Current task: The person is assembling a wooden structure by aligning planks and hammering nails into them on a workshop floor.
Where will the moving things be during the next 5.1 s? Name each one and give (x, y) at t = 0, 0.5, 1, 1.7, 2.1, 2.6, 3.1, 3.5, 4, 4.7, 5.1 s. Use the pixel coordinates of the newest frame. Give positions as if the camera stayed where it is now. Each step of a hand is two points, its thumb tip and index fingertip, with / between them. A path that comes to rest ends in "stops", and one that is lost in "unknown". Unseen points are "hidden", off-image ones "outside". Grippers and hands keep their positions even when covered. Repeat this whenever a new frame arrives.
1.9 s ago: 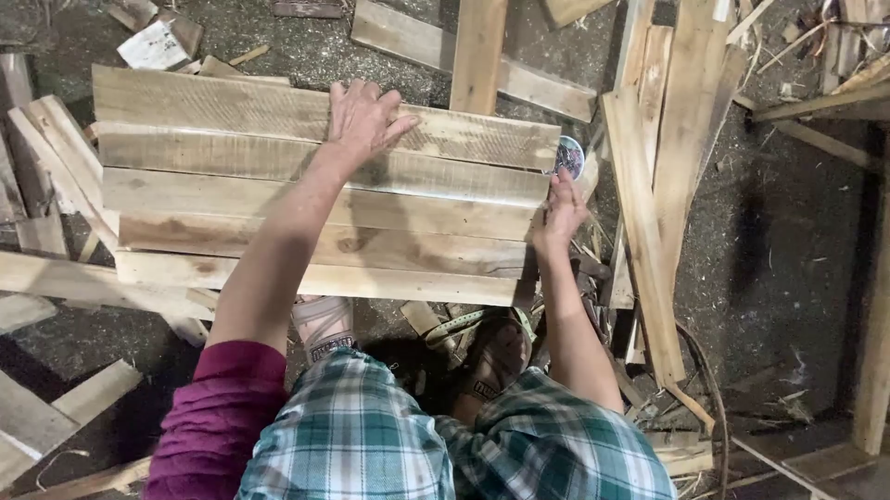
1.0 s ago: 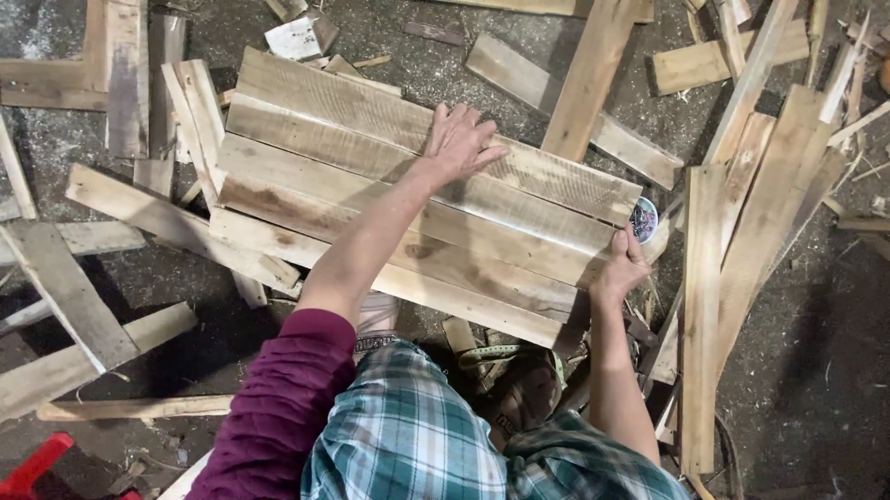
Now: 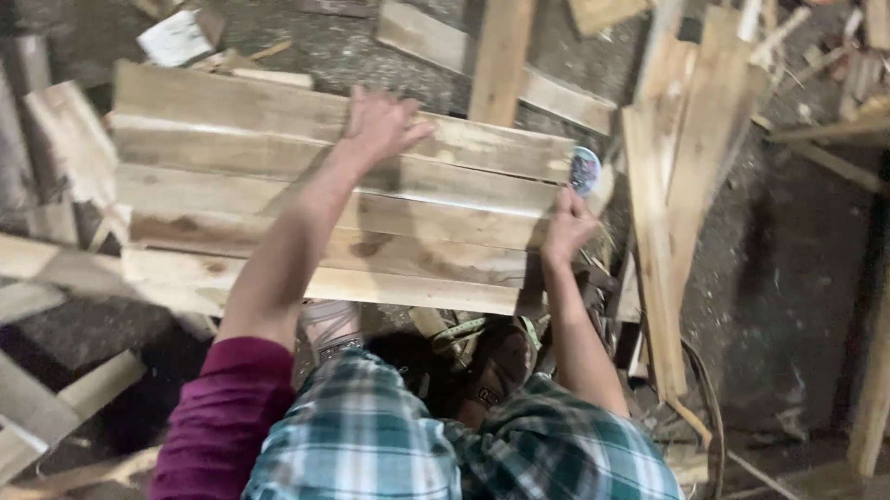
left hand: (437, 129)/(414, 111) (427, 130)/(403, 123) (429, 134)/(405, 123) (461, 159)/(462, 119) (487, 192)/(503, 162) (488, 195)/(505, 165) (489, 196)/(506, 165) (485, 194)/(502, 162) (488, 196)/(500, 165) stops
right hand: (561, 191)/(566, 184) (564, 206)/(569, 177) (564, 204)/(567, 180) (562, 191)/(566, 179) (563, 190)/(567, 178) (568, 196)/(576, 178) (562, 238)/(576, 215) (567, 266)/(580, 246) (545, 313)/(551, 297) (659, 256)/(654, 234) (641, 133)/(646, 126)

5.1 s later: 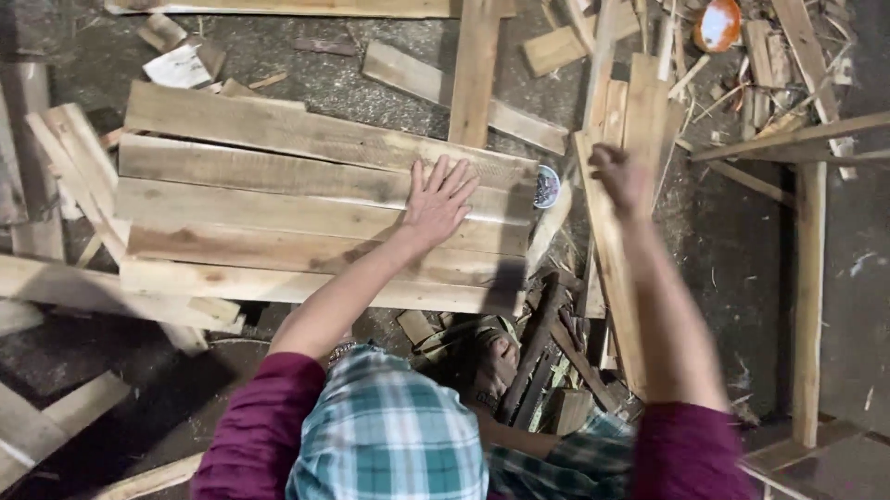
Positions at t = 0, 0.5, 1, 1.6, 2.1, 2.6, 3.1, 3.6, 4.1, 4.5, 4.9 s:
pale plank with diagonal saw marks: (338, 140) (343, 140) (348, 143) (345, 146) (340, 149) (335, 148) (335, 150) (346, 153) (347, 154) (356, 180) (338, 182)
left hand: (471, 210)/(478, 181) (450, 181)/(447, 151) (380, 136)/(359, 137) (378, 138)/(356, 139) (381, 137)/(358, 137) (374, 136)/(351, 140) (374, 135)/(350, 140) (374, 141)/(353, 143) (374, 161)/(357, 148) (382, 204)/(376, 158) (390, 176)/(377, 164)
right hand: (593, 150)/(596, 145) (535, 190)/(532, 191) (537, 189)/(535, 190) (536, 191)/(531, 193) (539, 206)/(541, 198) (534, 203)/(532, 198) (535, 201)/(530, 201) (536, 203)/(532, 204) (535, 203)/(533, 201) (549, 204)/(535, 205) (537, 203)/(531, 210)

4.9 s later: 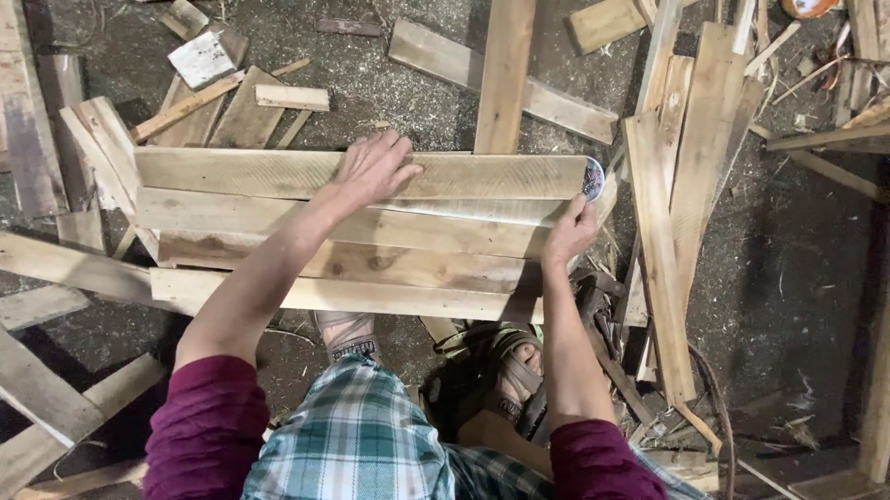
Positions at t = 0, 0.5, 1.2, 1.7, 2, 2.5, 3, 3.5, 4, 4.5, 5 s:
pale plank with diagonal saw marks: (364, 175) (355, 112) (349, 137) (365, 141) (372, 142) (372, 142) (374, 143) (372, 143) (380, 146) (355, 143) (348, 143)
left hand: (418, 170)/(404, 157) (442, 108)/(408, 117) (417, 125)/(400, 134) (429, 129)/(415, 136) (429, 133)/(415, 140) (426, 131)/(414, 141) (430, 131)/(418, 142) (429, 154)/(416, 142) (431, 153)/(430, 132) (424, 140)/(428, 136) (420, 139)/(424, 135)
right hand: (579, 198)/(571, 206) (579, 199)/(563, 223) (569, 199)/(573, 185) (566, 201)/(570, 187) (569, 199)/(573, 187) (569, 200)/(571, 187) (569, 200)/(575, 188) (567, 199)/(570, 187) (582, 200)/(595, 180) (567, 211)/(573, 195) (566, 208)/(561, 205)

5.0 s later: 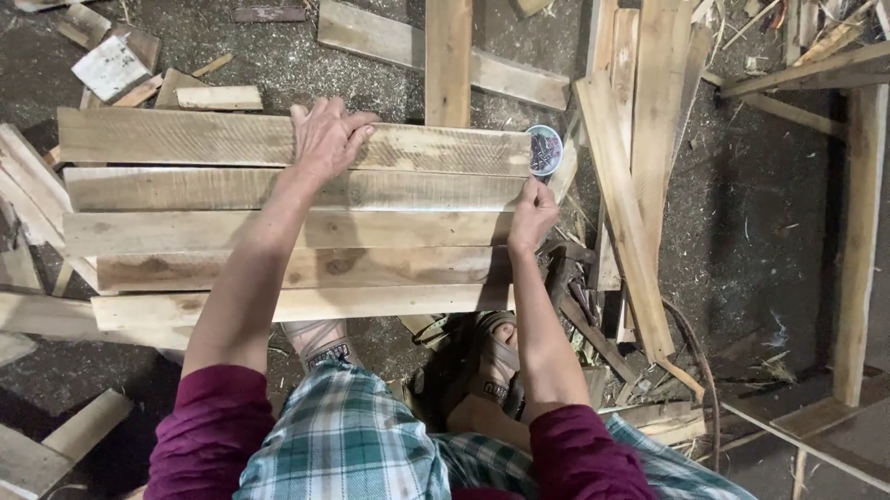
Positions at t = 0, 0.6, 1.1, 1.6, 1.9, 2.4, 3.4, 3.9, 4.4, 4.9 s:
pale plank with diagonal saw marks: (296, 143) (316, 141) (318, 137) (297, 141) (299, 139) (296, 139) (311, 142) stops
darker brown knotted plank: hidden hidden hidden hidden hidden hidden (565, 494) (565, 494) (575, 498) (597, 359)
left hand: (369, 131)/(373, 125) (401, 156)/(386, 122) (391, 153)/(381, 123) (393, 152)/(395, 120) (390, 149)/(394, 124) (464, 189)/(472, 159) (461, 189)/(474, 169) (551, 454)/(557, 442) (503, 406)/(507, 405) (573, 407)/(577, 350)
right hand: (530, 183)/(525, 180) (529, 179)/(526, 179) (533, 178)/(529, 175) (526, 179)/(525, 173) (528, 179)/(520, 185) (526, 176)/(526, 179) outside outside outside (619, 425)/(615, 409)

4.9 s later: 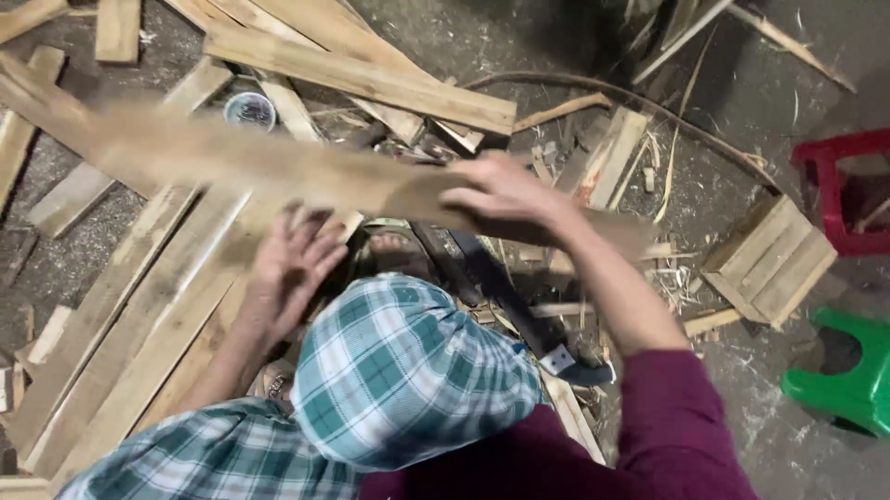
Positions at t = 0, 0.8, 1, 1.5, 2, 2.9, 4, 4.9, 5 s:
darker brown knotted plank: (369, 181) (227, 208) (230, 210) outside (58, 266) (109, 247) (88, 266) (94, 263) (86, 265)
left hand: (287, 235)/(298, 196) (95, 279)/(137, 268) (51, 304)/(97, 290) outside outside (38, 423)/(18, 424) (19, 425)/outside (40, 429)/(21, 424) (31, 441)/(14, 431)
right hand: (441, 198)/(443, 191) (463, 88)/(470, 55) (459, 82)/(464, 72) (209, 55)/(200, 47) (209, 97)/(200, 80) (208, 102)/(219, 102) (226, 113)/(231, 104) (242, 123)/(230, 105) (241, 124)/(228, 105)

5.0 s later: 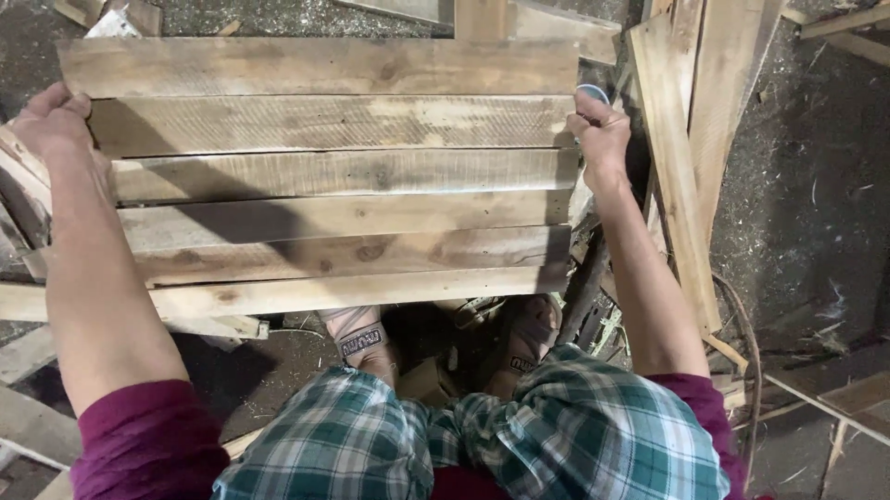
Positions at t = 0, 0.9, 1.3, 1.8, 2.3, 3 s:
pale plank with a whitish edge: (342, 174) (342, 174) (342, 174) (342, 174) (328, 164) (329, 161)
left hand: (71, 110)/(63, 83) (90, 105)/(73, 80) (51, 114)/(67, 86) (56, 115)/(76, 132) (77, 140)/(83, 169) (61, 142)/(89, 147)
right hand: (566, 117)/(577, 92) (559, 107)/(575, 90) (590, 108)/(573, 129) (568, 126)/(560, 128) (568, 120)/(563, 135) (568, 123)/(561, 139)

